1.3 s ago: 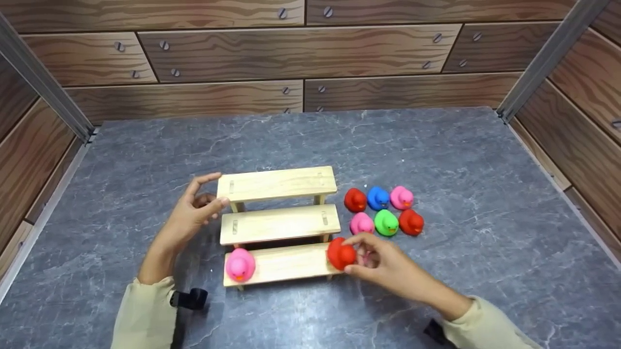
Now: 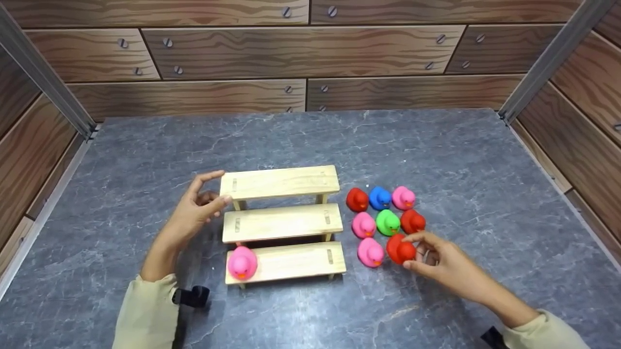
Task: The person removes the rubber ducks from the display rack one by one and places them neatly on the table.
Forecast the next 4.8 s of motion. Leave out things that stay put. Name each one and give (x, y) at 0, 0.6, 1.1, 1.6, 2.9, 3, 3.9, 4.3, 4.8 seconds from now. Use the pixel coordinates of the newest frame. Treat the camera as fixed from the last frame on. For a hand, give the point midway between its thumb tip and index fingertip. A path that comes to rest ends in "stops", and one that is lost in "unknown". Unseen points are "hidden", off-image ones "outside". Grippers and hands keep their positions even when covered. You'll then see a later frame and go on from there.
right hand: (408, 256) (405, 259) (404, 257) (404, 256) (346, 264) (337, 264) (264, 266) (252, 270) (252, 269)

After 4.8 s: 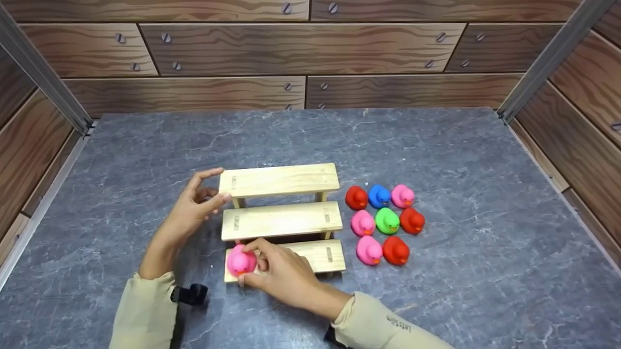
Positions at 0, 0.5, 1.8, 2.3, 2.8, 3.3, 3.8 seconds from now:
pink rubber duck: (241, 261) (246, 262) (357, 249) (404, 242) (426, 242) (427, 247) (427, 248)
right hand: (251, 267) (258, 270) (365, 256) (414, 249) (436, 250) stops

